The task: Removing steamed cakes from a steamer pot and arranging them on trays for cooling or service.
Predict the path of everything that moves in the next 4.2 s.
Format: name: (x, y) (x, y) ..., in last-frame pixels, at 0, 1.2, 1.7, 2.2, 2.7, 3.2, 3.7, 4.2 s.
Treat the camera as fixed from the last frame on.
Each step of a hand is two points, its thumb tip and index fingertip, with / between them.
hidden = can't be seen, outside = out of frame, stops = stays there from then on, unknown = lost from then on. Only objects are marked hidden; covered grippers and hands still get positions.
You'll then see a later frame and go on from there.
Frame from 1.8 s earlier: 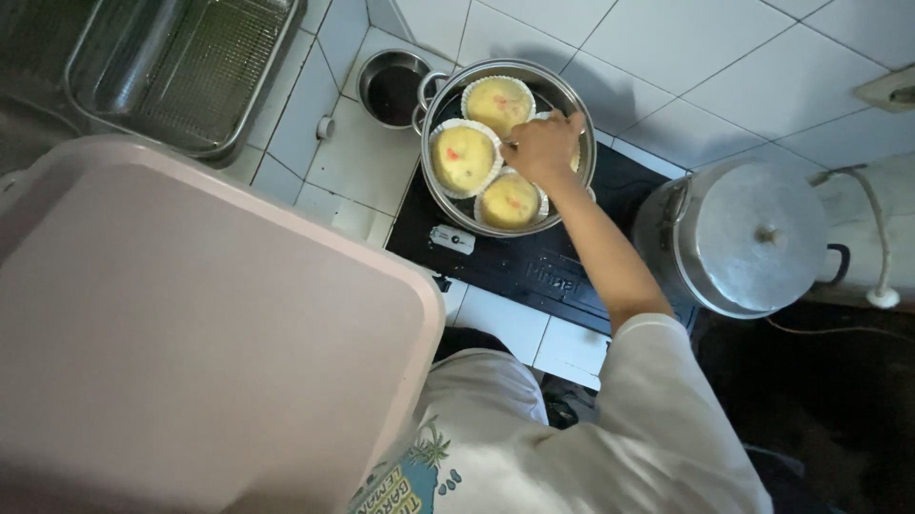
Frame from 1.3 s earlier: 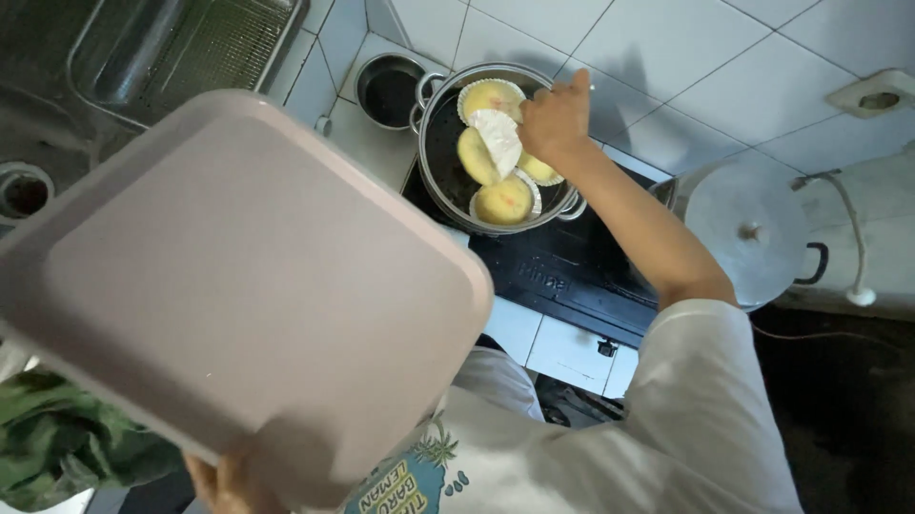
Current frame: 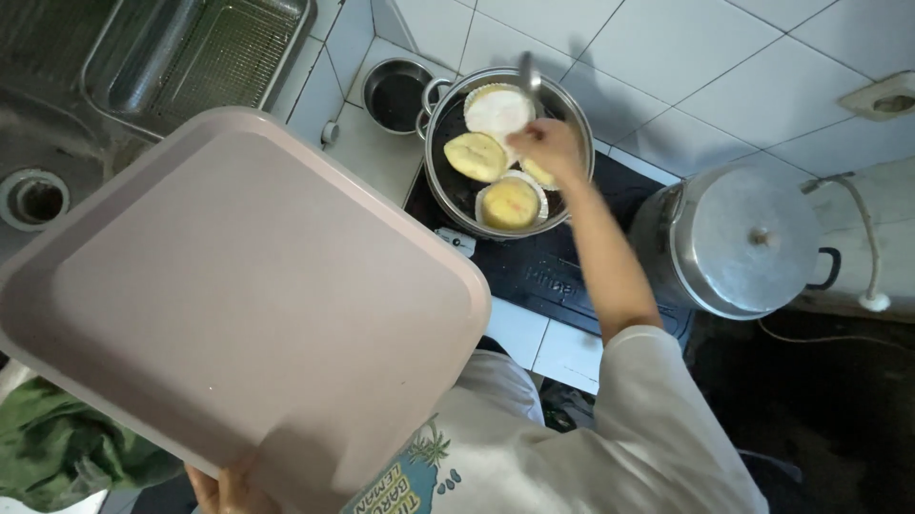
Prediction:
pink plastic tray: (243, 314) (239, 316) (275, 288) (257, 260) (220, 276) (237, 266) (219, 277) (188, 294)
metal spoon: (529, 83) (491, 159) (455, 184) (564, 88) (548, 92) (479, 110) (354, 143) (401, 205)
creased yellow cake with red topping: (475, 156) (459, 165) (434, 215) (396, 269) (396, 269) (396, 269) (396, 269) (377, 290)
white paper cake liner: (499, 114) (499, 114) (499, 114) (499, 114) (528, 122) (392, 89) (255, 231) (255, 231)
left hand: (245, 449)/(208, 427) (239, 461)/(257, 454) (266, 415)/(223, 382) (249, 438)/(203, 399) (221, 466)/(174, 434) (241, 449)/(183, 415) (223, 461)/(167, 418) (188, 477)/(134, 423)
right hand: (507, 144)/(519, 137) (472, 164)/(511, 171) (458, 194)/(508, 180) (568, 103)/(577, 95) (559, 122)/(584, 104) (446, 71)/(456, 44) (388, 136)/(398, 140) (390, 189)/(391, 186)

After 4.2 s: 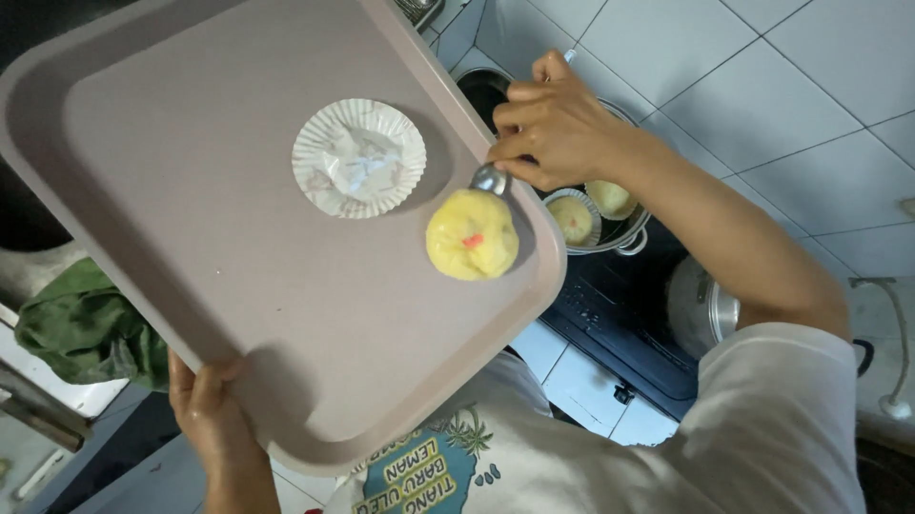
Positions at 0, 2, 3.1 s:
pink plastic tray: (279, 207) (355, 252) (321, 258)
metal spoon: (492, 178) (503, 127) (362, 92)
creased yellow cake with red topping: (472, 236) (423, 242) (383, 174)
white paper cake liner: (359, 158) (359, 158) (379, 184)
left hand: (234, 371)/(196, 309) (208, 472)/(185, 386) (231, 404)/(201, 336)
right hand: (488, 161)/(488, 159) (507, 231)/(548, 79) (391, 166)/(392, 110)

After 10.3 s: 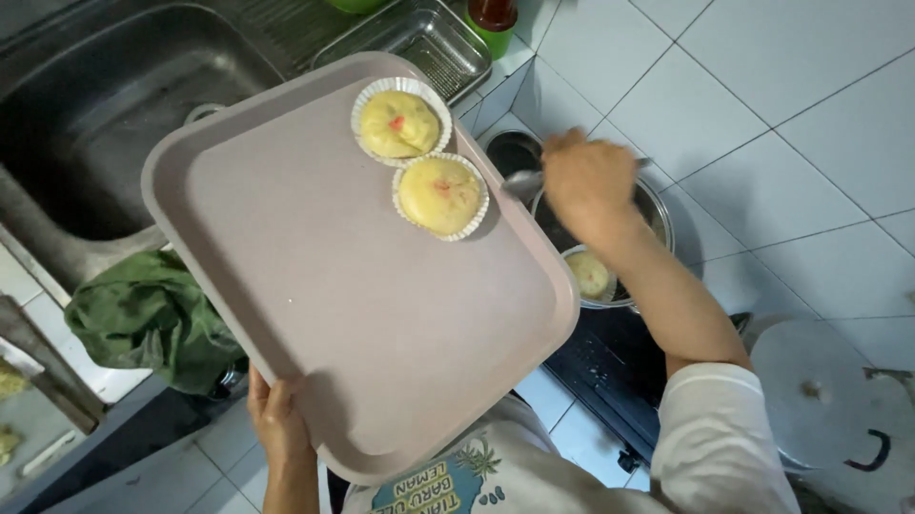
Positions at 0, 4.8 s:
pink plastic tray: (360, 267) (271, 286)
metal spoon: (526, 183) (624, 217)
yellow cake in paper liner: (588, 274) (592, 190)
left hand: (298, 384)/(270, 333) (244, 413)/(219, 385)
right hand: (539, 162)/(559, 163) (603, 203)/(622, 219)

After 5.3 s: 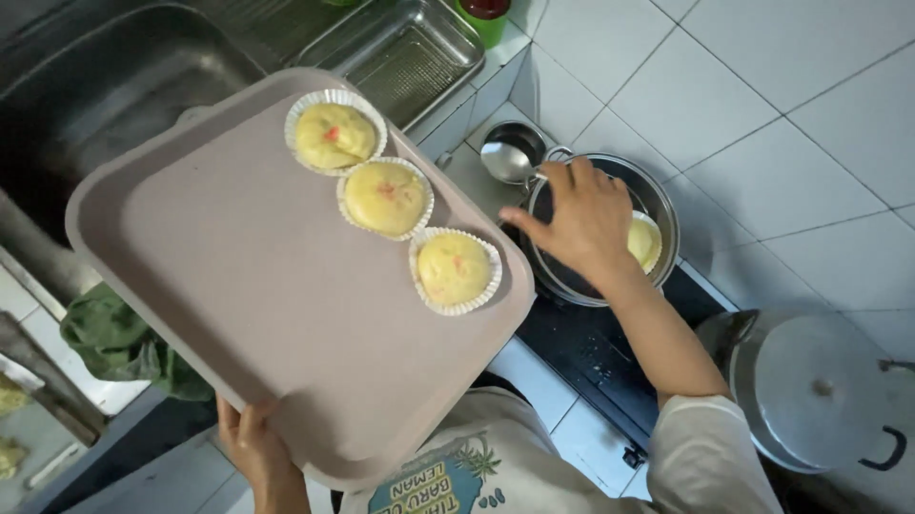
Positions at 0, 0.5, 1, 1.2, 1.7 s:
pink plastic tray: (300, 278) (261, 261) (251, 266) (257, 268) (288, 262)
metal spoon: (510, 164) (427, 255) (430, 254) (452, 251) (435, 276)
yellow cake in paper liner: (455, 270) (445, 249) (441, 247) (444, 250) (466, 240)
left hand: (270, 396)/(235, 353) (252, 419)/(221, 368) (245, 427)/(217, 380) (248, 426)/(213, 371) (266, 415)/(232, 358)
right hand: (504, 214)/(543, 177) (443, 285)/(455, 241) (451, 268)/(459, 230) (497, 249)/(491, 236) (472, 278)/(486, 255)

